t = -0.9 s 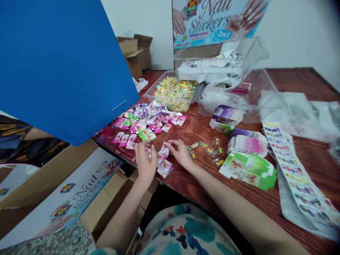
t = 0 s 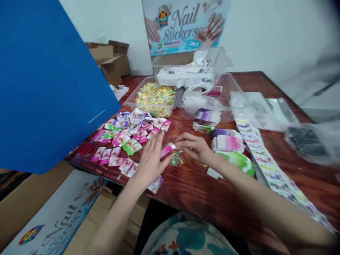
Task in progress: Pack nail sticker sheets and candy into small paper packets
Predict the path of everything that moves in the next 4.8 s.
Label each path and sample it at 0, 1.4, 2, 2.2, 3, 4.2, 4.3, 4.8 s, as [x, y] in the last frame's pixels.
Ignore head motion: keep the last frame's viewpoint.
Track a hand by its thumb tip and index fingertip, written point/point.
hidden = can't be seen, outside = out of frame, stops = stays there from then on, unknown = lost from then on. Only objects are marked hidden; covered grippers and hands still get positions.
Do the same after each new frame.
pink paper packet: [167, 149] [214, 174] [189, 165] [190, 166] [186, 170] [177, 174] stops
nail sticker sheet: hidden [245, 205] [206, 195] [202, 197] [208, 188] [190, 176] [193, 176] [195, 177]
small wrapped candy: hidden hidden hidden hidden hidden [198, 167] [195, 177] [196, 178]
left hand: [168, 154]/[166, 135] [240, 183]/[224, 174] [211, 179]/[198, 171] [209, 178]/[198, 171] [204, 179]/[196, 176] [190, 175]/[181, 171] [192, 175]/[183, 172] [195, 176]/[185, 174]
right hand: [176, 148]/[170, 148] [251, 169]/[242, 167] [223, 199]/[212, 180] [222, 194]/[207, 182] [220, 197]/[206, 191] [204, 167]/[200, 162] [201, 172]/[199, 167] [200, 175]/[199, 169]

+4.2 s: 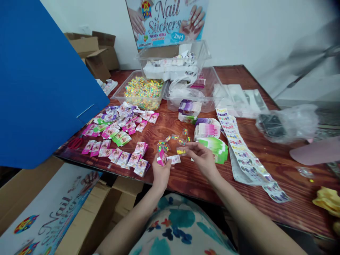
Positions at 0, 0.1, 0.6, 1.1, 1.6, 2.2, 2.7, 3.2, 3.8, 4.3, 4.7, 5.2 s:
pink paper packet: [162, 158] [162, 157] [163, 159] [172, 156] [175, 156] [176, 159] [181, 164] [178, 161] [175, 161] [157, 150] [149, 150] [149, 150]
nail sticker sheet: [174, 159] [176, 159] [177, 159] [186, 151] [179, 154] hidden hidden hidden hidden hidden hidden hidden
small wrapped candy: [181, 151] [177, 159] [177, 160] [183, 153] hidden hidden hidden hidden hidden hidden hidden hidden
left hand: [173, 158]/[166, 156] [174, 158]/[167, 156] [176, 158]/[169, 158] [174, 161]/[170, 152] [174, 161]/[173, 155] [181, 161]/[172, 150] [187, 167]/[177, 158] [185, 165]/[173, 154] [181, 164]/[172, 152] [158, 154]/[152, 146] [125, 136]/[126, 133] [145, 152]/[140, 138]
right hand: [185, 150]/[182, 147] [182, 154]/[181, 150] [181, 157]/[181, 153] [188, 151]/[191, 144] [178, 154]/[176, 152] [182, 156]/[186, 140] [182, 163]/[181, 157] [180, 161]/[178, 157] [181, 165]/[173, 158] [159, 146]/[157, 146] [150, 138]/[149, 139] [147, 136]/[144, 137]

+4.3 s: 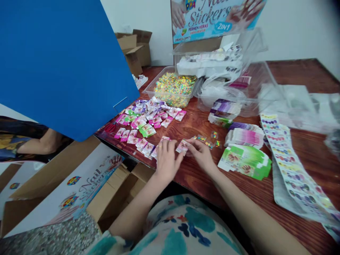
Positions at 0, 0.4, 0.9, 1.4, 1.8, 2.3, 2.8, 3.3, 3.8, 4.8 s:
pink paper packet: [182, 147] [173, 146] stops
pink paper packet: [181, 115] [181, 115] [181, 115] [181, 115] [181, 115] [184, 117] [197, 149] [195, 157] [226, 158] [198, 152]
nail sticker sheet: hidden hidden hidden hidden hidden hidden hidden hidden [258, 186] [209, 170]
left hand: [184, 151]/[179, 142] [153, 128]/[153, 125] [169, 146]/[165, 133] [166, 144]/[165, 131] [166, 144]/[166, 135] [171, 127]/[169, 124] [203, 147]/[199, 141] [209, 165]/[202, 158] [256, 174]/[240, 159] [215, 165]/[207, 157]
right hand: [186, 143]/[183, 143] [176, 134]/[174, 135] [172, 132]/[169, 132] [171, 141]/[168, 141] [178, 119]/[177, 117] [180, 123]/[183, 110] [229, 142]/[226, 131] [281, 149]/[278, 144] [282, 153]/[270, 153] [227, 169]/[213, 160]

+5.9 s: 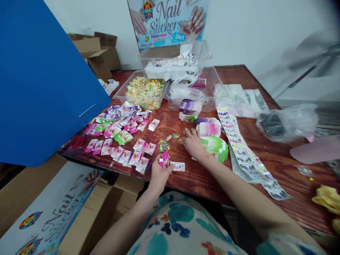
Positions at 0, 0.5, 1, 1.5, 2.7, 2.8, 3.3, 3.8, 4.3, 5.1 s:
pink paper packet: [164, 159] [162, 156] [166, 157] [174, 161] [178, 157] [177, 158] [179, 158] [180, 159] [177, 159] [182, 161]
nail sticker sheet: [178, 166] [174, 161] [180, 160] [182, 157] hidden hidden hidden hidden hidden hidden
small wrapped candy: [181, 140] [174, 160] [177, 159] [181, 157] hidden hidden hidden hidden hidden hidden
left hand: [175, 165]/[168, 159] [174, 157]/[167, 154] [180, 158]/[173, 155] [176, 164]/[175, 156] [179, 165]/[176, 157] [178, 164]/[176, 156] [179, 162]/[177, 155] [183, 160]/[179, 154] [181, 160]/[176, 156] [184, 164]/[180, 156]
right hand: [181, 141]/[181, 140] [179, 160]/[174, 158] [182, 160]/[180, 155] [186, 156]/[184, 152] [186, 164]/[175, 157] [185, 164]/[176, 157] [184, 162]/[179, 158] [186, 159]/[183, 159] [182, 159]/[178, 157] [182, 158]/[182, 161]

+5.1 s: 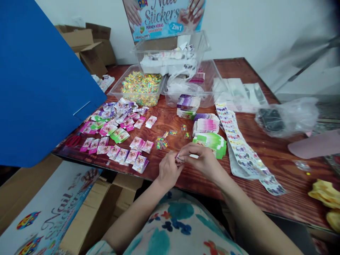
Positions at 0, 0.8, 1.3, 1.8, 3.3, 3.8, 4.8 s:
left hand: [181, 161]/[177, 154] [183, 157]/[180, 155] [174, 155]/[173, 150] [173, 155]/[174, 150] [124, 131]/[124, 131] [126, 130]/[127, 130] [181, 158]/[176, 156]
right hand: [178, 156]/[179, 159] [184, 156]/[179, 149] [181, 158]/[179, 156] [183, 159]/[179, 157] [136, 115]/[132, 112] [138, 112]/[135, 111] [219, 131]/[213, 126]

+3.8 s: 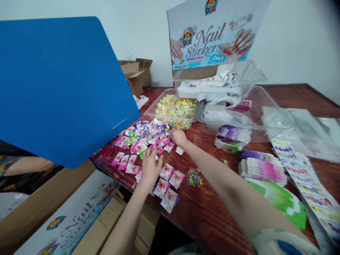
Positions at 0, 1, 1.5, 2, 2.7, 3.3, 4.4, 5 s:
purple paper packet: hidden [214, 209] [233, 217] [257, 218] [236, 207] [222, 199] [196, 198] [195, 195]
nail sticker sheet: hidden hidden hidden [331, 225] [247, 234] [256, 234] [216, 209] [213, 202]
small wrapped candy: hidden hidden hidden hidden hidden hidden [227, 168] [216, 200]
left hand: [160, 155]/[160, 154] [233, 215]/[221, 207] [259, 231]/[246, 217] [305, 251]/[274, 229] unknown
right hand: [170, 134]/[168, 132] [292, 186]/[279, 175] [313, 189]/[302, 175] outside [269, 247]/[251, 218] [273, 239]/[251, 218] [231, 175]/[227, 177] [218, 191]/[217, 192]

